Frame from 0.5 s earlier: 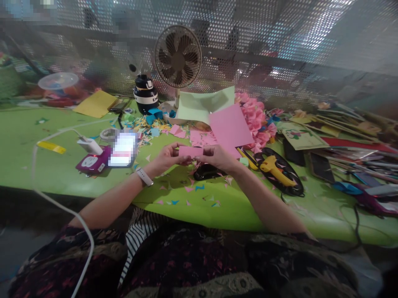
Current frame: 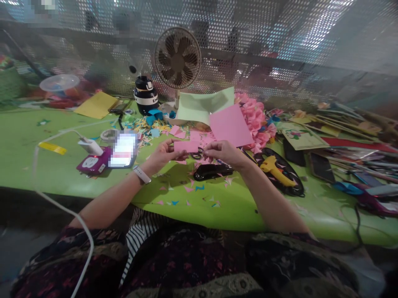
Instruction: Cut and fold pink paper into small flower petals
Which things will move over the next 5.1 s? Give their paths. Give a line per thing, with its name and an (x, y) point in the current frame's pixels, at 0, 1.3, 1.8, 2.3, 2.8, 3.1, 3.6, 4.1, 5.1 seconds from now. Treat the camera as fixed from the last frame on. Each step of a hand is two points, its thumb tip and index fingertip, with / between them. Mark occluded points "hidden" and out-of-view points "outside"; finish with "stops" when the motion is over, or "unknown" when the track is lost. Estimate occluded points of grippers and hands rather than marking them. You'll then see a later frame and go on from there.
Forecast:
small pink paper piece: (186, 147) (188, 148) (188, 152) (188, 153) (190, 155) (190, 155) (190, 154) (191, 154) (192, 156)
left hand: (187, 153)/(183, 145) (183, 144)/(183, 150) (188, 153)/(184, 155) (189, 157)/(187, 158) (190, 159)/(192, 159) (191, 159)/(194, 160) (190, 159)/(193, 160) (191, 159)/(195, 160) (193, 159)/(194, 164)
right hand: (201, 154)/(203, 158) (199, 154)/(194, 149) (194, 161)/(185, 162) (190, 157)/(189, 159) (190, 154)/(193, 156) (190, 155)/(191, 156) (189, 155)/(191, 156) (189, 155)/(192, 158) (192, 151)/(198, 156)

